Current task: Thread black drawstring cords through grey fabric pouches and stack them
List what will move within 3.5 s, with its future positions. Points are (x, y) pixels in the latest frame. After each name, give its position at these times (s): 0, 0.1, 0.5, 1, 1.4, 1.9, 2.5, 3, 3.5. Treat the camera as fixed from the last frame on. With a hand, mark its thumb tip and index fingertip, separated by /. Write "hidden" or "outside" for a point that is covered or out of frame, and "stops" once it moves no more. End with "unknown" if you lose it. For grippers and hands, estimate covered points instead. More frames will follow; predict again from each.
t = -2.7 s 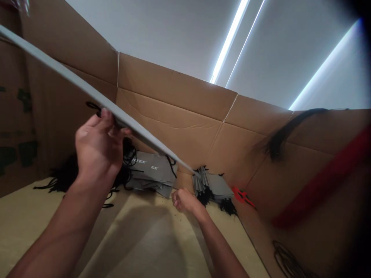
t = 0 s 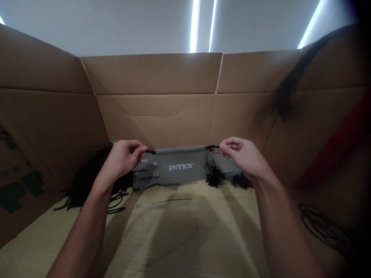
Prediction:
grey INTEX pouch with black drawstring: (181, 164) (180, 165) (171, 165) (172, 159) (182, 157) (191, 157) (216, 208) (222, 220) (215, 209)
left hand: (150, 148)/(149, 155) (149, 147)/(148, 153) (140, 139)/(141, 140) (136, 137)/(136, 136) (135, 139)/(137, 139) (132, 139)/(134, 140) (219, 199)/(215, 182) (219, 186)/(209, 182) (208, 179)/(209, 178)
right hand: (216, 144)/(221, 148) (216, 145)/(221, 147) (212, 144)/(213, 149) (219, 138)/(218, 146) (243, 137)/(240, 141) (268, 136)/(263, 138) (213, 143)/(212, 156) (209, 142)/(209, 154) (193, 167)/(191, 171)

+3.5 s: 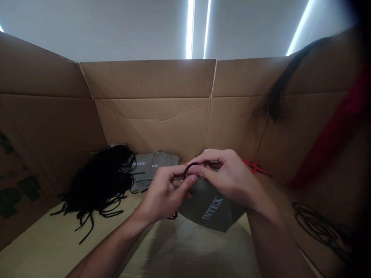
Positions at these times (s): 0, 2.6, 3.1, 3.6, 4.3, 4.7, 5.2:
grey INTEX pouch with black drawstring: (210, 207) hidden (205, 193) (188, 192) (191, 199) (180, 184) (176, 197)

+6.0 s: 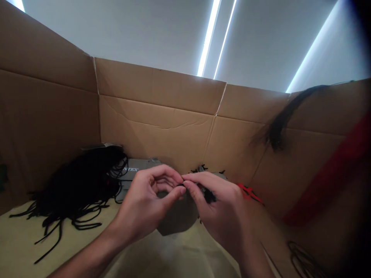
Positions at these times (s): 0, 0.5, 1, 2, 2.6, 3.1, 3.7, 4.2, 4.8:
grey INTEX pouch with black drawstring: (179, 214) (181, 205) (181, 205) (184, 224) (186, 218) (197, 230) (183, 218) (187, 213) (186, 194)
left hand: (192, 192)/(184, 183) (186, 184)/(185, 181) (183, 185)/(184, 184) (187, 192)/(183, 190) (188, 184)/(186, 183) (191, 185)/(184, 188) (179, 176)/(179, 182) (173, 175)/(173, 181) (181, 184)/(190, 180)
right hand: (189, 181)/(180, 182) (186, 186)/(180, 184) (190, 187)/(183, 187) (182, 193)/(190, 185) (189, 187)/(196, 181) (189, 186)/(192, 184) (186, 187)/(183, 186) (197, 188)/(191, 190) (187, 183)/(184, 171)

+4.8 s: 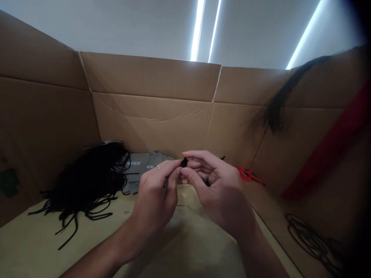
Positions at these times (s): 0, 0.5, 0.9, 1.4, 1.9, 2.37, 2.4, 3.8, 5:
grey INTEX pouch with black drawstring: (184, 178) (185, 189) (188, 206) (171, 212) (189, 205) (189, 203) (188, 204) (170, 240) (175, 224)
left hand: (180, 169)/(187, 165) (180, 175)/(188, 181) (181, 178)/(189, 187) (168, 170)/(172, 180) (178, 177)/(189, 176) (181, 174)/(183, 182) (181, 174)/(182, 183) (187, 181)/(180, 198) (183, 176)/(178, 191)
right hand: (184, 168)/(181, 157) (192, 178)/(190, 177) (196, 182)/(194, 184) (205, 179)/(209, 165) (195, 168)/(201, 171) (196, 168)/(201, 168) (196, 168)/(202, 168) (191, 188)/(189, 192) (191, 186)/(191, 198)

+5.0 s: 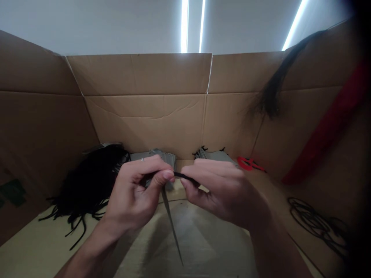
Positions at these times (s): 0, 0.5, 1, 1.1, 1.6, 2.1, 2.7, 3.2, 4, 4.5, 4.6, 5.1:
grey INTEX pouch with black drawstring: (170, 216) (172, 216) (167, 206) (172, 213) (181, 183) (181, 180) (175, 183) (174, 187) (176, 191) (169, 190) (173, 187) (175, 191)
left hand: (176, 170)/(172, 185) (177, 168)/(174, 187) (170, 166)/(172, 175) (175, 171)/(174, 186) (173, 166)/(183, 154) (172, 163)/(180, 152) (172, 162)/(179, 159) (170, 161)/(175, 162) (176, 168)/(181, 160) (178, 167)/(172, 161) (180, 169)/(175, 163) (179, 166)/(172, 162)
right hand: (184, 179)/(186, 190) (187, 176)/(189, 188) (177, 174)/(166, 150) (171, 180)/(161, 160) (178, 162)/(176, 162) (181, 158)/(175, 160) (189, 154)/(189, 149) (196, 150)/(192, 150) (181, 166)/(174, 175) (186, 157)/(178, 163) (187, 156)/(180, 162) (177, 160)/(176, 164)

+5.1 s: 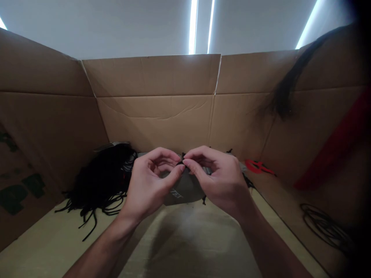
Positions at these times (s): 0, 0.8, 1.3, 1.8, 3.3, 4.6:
grey INTEX pouch with black drawstring: (184, 190) (185, 189) (188, 189) (184, 199) (201, 194) (194, 202)
left hand: (188, 166)/(181, 162) (180, 166)/(181, 164) (183, 166)/(184, 161) (186, 164)/(183, 159) (183, 159)/(182, 158) (184, 169)/(189, 174)
right hand: (186, 160)/(185, 164) (187, 164)/(183, 165) (188, 165)/(184, 164) (183, 165)/(189, 156) (191, 161)/(191, 165) (191, 169)/(192, 165)

